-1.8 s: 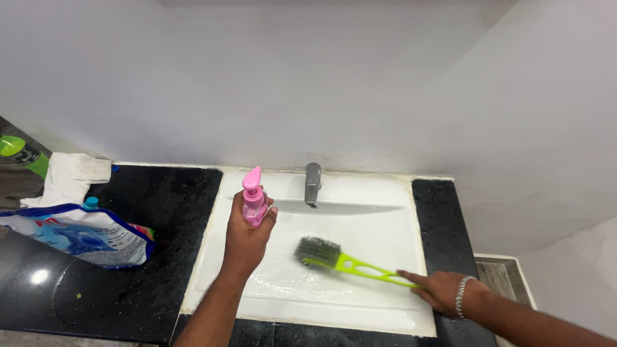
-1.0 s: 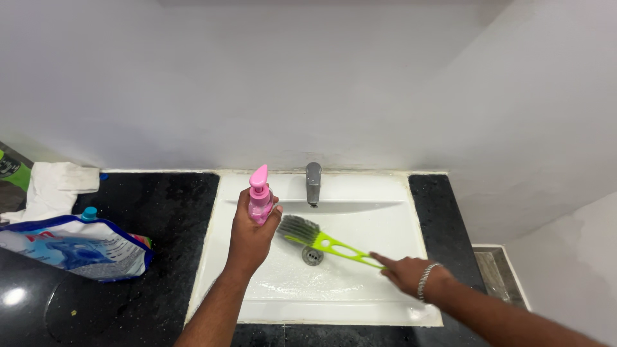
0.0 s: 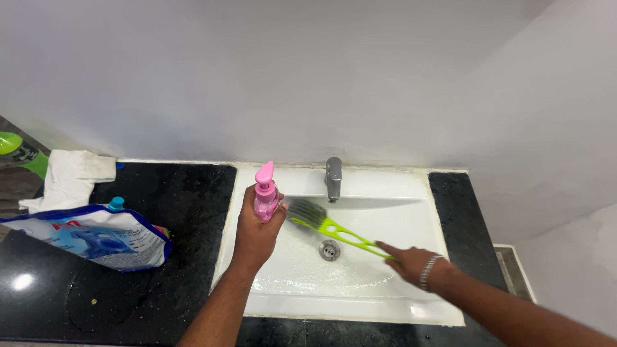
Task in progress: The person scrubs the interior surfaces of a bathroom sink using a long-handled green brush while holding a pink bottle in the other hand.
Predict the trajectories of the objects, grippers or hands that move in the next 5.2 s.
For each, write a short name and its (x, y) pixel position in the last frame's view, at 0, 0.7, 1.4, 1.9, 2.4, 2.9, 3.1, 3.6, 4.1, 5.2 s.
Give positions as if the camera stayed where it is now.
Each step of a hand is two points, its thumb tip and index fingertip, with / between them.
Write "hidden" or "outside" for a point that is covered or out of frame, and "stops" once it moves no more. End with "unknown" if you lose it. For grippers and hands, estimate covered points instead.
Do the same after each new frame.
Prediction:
long-handled green scrub brush: (351, 238) (397, 240) (317, 261) (314, 251) (339, 286) (388, 285) (340, 285) (385, 280) (386, 281) (453, 272)
pink pump bottle: (266, 200) (256, 197) (248, 201) (262, 199) (264, 205) (271, 210) (277, 207) (278, 209) (293, 210) (301, 212)
left hand: (286, 205)/(275, 189) (275, 202)/(265, 188) (267, 204)/(257, 189) (281, 205)/(272, 192) (285, 211)/(275, 198) (294, 215)/(284, 203) (298, 213)/(288, 201) (301, 213)/(290, 202) (316, 214)/(303, 202) (323, 215)/(312, 204)
right hand: (386, 261)/(380, 245) (438, 265)/(430, 246) (354, 280)/(344, 264) (353, 277)/(344, 260) (384, 300)/(371, 287) (433, 291)/(419, 280) (384, 293)/(368, 277) (432, 285)/(412, 270) (430, 285)/(409, 269) (515, 274)/(489, 258)

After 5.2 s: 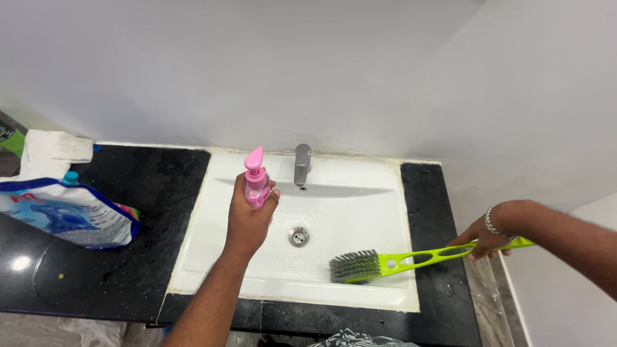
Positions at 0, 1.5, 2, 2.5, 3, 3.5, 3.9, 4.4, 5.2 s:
long-handled green scrub brush: (416, 258) (426, 242) (397, 228) (399, 231) (373, 237) (346, 247) (360, 241) (359, 250) (363, 249)
pink pump bottle: (256, 189) (286, 191) (295, 200) (271, 213) (242, 227) (235, 212) (233, 201) (227, 200) (226, 203)
left hand: (278, 192)/(268, 181) (306, 194)/(295, 178) (314, 201)/(306, 192) (293, 211)/(278, 196) (261, 223)/(248, 207) (250, 202)/(211, 161) (248, 191)/(219, 149) (245, 193)/(217, 148) (243, 193)/(217, 152)
right hand: (473, 260)/(452, 246) (468, 255)/(453, 236) (436, 247)/(425, 230) (441, 250)/(429, 231) (415, 254)/(405, 236) (386, 264)/(378, 245) (400, 264)/(394, 244) (399, 272)/(390, 249) (402, 271)/(392, 248)

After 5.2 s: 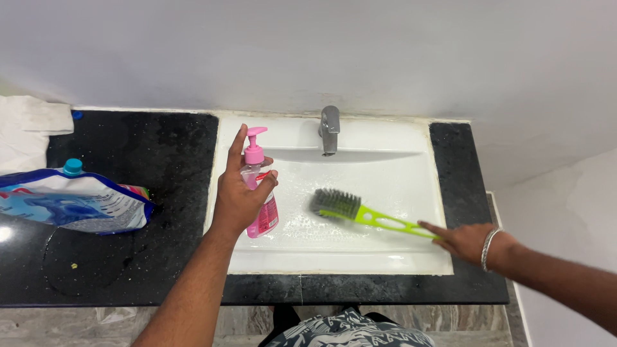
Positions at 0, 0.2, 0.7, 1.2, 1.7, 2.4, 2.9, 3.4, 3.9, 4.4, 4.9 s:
long-handled green scrub brush: (390, 224) (385, 217) (385, 232) (336, 242) (370, 237) (353, 235) (374, 234) (417, 183) (338, 233) (315, 243) (415, 238)
pink pump bottle: (257, 187) (261, 188) (262, 189) (264, 190) (260, 190) (254, 194) (245, 199) (244, 200) (233, 200) (229, 201) (241, 190)
left hand: (276, 175)/(243, 127) (280, 178)/(246, 128) (279, 177)/(246, 128) (282, 179)/(250, 130) (278, 178)/(245, 129) (272, 182)/(238, 132) (261, 183)/(225, 135) (261, 184)/(224, 137) (249, 184)/(209, 137) (243, 185)/(204, 138) (256, 174)/(220, 126)
right hand: (434, 245)/(420, 222) (431, 238)/(416, 215) (432, 249)/(417, 230) (377, 247)/(368, 242) (416, 242)/(405, 236) (396, 241)/(385, 235) (418, 237)/(407, 229) (462, 204)/(449, 184) (381, 249)/(366, 234) (354, 248)/(345, 241) (465, 240)/(456, 234)

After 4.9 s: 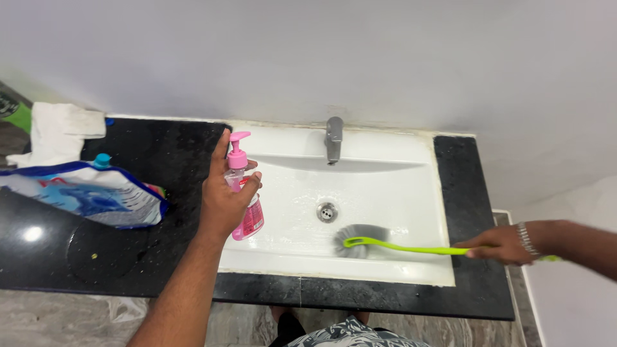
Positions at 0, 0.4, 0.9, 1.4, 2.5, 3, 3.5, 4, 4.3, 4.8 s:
long-handled green scrub brush: (419, 250) (484, 230) (368, 215) (394, 230) (396, 203) (364, 221) (420, 192) (330, 176) (335, 176) (382, 187)
pink pump bottle: (243, 192) (259, 186) (248, 195) (244, 193) (243, 195) (244, 194) (240, 196) (242, 202) (239, 205) (233, 205)
left hand: (257, 177)/(226, 132) (273, 173)/(244, 125) (264, 182)/(233, 138) (258, 178)/(227, 135) (260, 182)/(227, 137) (260, 181)/(228, 137) (255, 183)/(222, 139) (258, 189)/(226, 145) (255, 191)/(223, 149) (250, 191)/(218, 148)
right hand: (470, 253)/(462, 247) (547, 237)/(525, 219) (412, 237)/(399, 218) (440, 248)/(424, 225) (432, 223)/(427, 205) (403, 240)/(392, 220) (465, 209)/(476, 208) (359, 185)/(374, 184) (362, 184)/(380, 182) (411, 198)/(434, 201)

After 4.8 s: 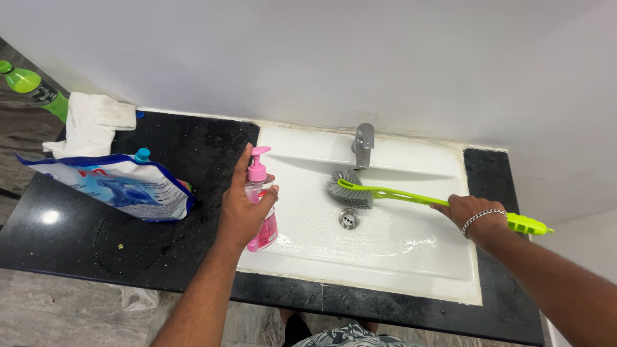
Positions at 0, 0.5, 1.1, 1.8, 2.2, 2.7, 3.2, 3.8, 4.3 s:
long-handled green scrub brush: (405, 197) (357, 181) (371, 182) (393, 189) (415, 196) (343, 187) (394, 196) (339, 178) (398, 185)
pink pump bottle: (259, 202) (252, 206) (258, 200) (281, 199) (266, 188) (261, 183) (257, 181) (265, 185) (262, 180)
left hand: (277, 190)/(250, 146) (269, 194)/(239, 149) (276, 188)/(249, 143) (299, 188)/(279, 142) (284, 179)/(264, 134) (278, 173)/(258, 126) (275, 171)/(257, 125) (284, 175)/(267, 128) (280, 171)/(262, 124)
right hand: (435, 210)/(459, 215) (382, 191)/(407, 199) (396, 190)/(421, 196) (416, 198)/(443, 201) (442, 208)/(469, 218) (368, 197)/(393, 209) (420, 209)/(446, 219) (362, 189)/(387, 196) (424, 196)/(454, 205)

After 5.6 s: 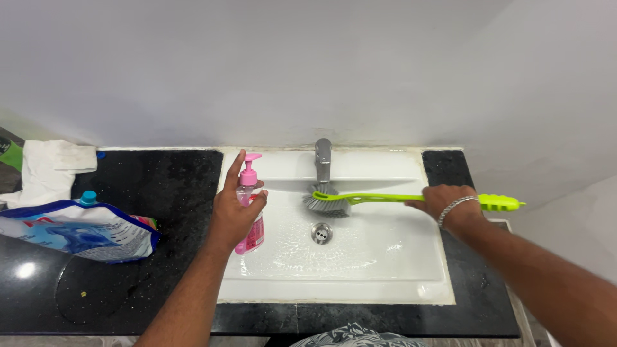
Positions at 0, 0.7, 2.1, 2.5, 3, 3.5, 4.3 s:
long-handled green scrub brush: (384, 198) (376, 195) (414, 196) (397, 198) (417, 197) (457, 201) (438, 199)
pink pump bottle: (249, 206) (259, 209) (267, 217) (273, 218) (287, 209) (296, 203) (315, 202)
left hand: (266, 195)/(243, 152) (277, 198)/(252, 155) (284, 205)/(255, 164) (289, 206)/(262, 165) (303, 197)/(277, 156) (311, 191)/(286, 150) (330, 191)/(306, 150)
right hand: (408, 205)/(435, 208) (401, 203)/(429, 206) (437, 207)/(475, 221) (420, 207)/(454, 223) (442, 208)/(477, 223) (483, 213)/(524, 232) (469, 211)/(507, 222)

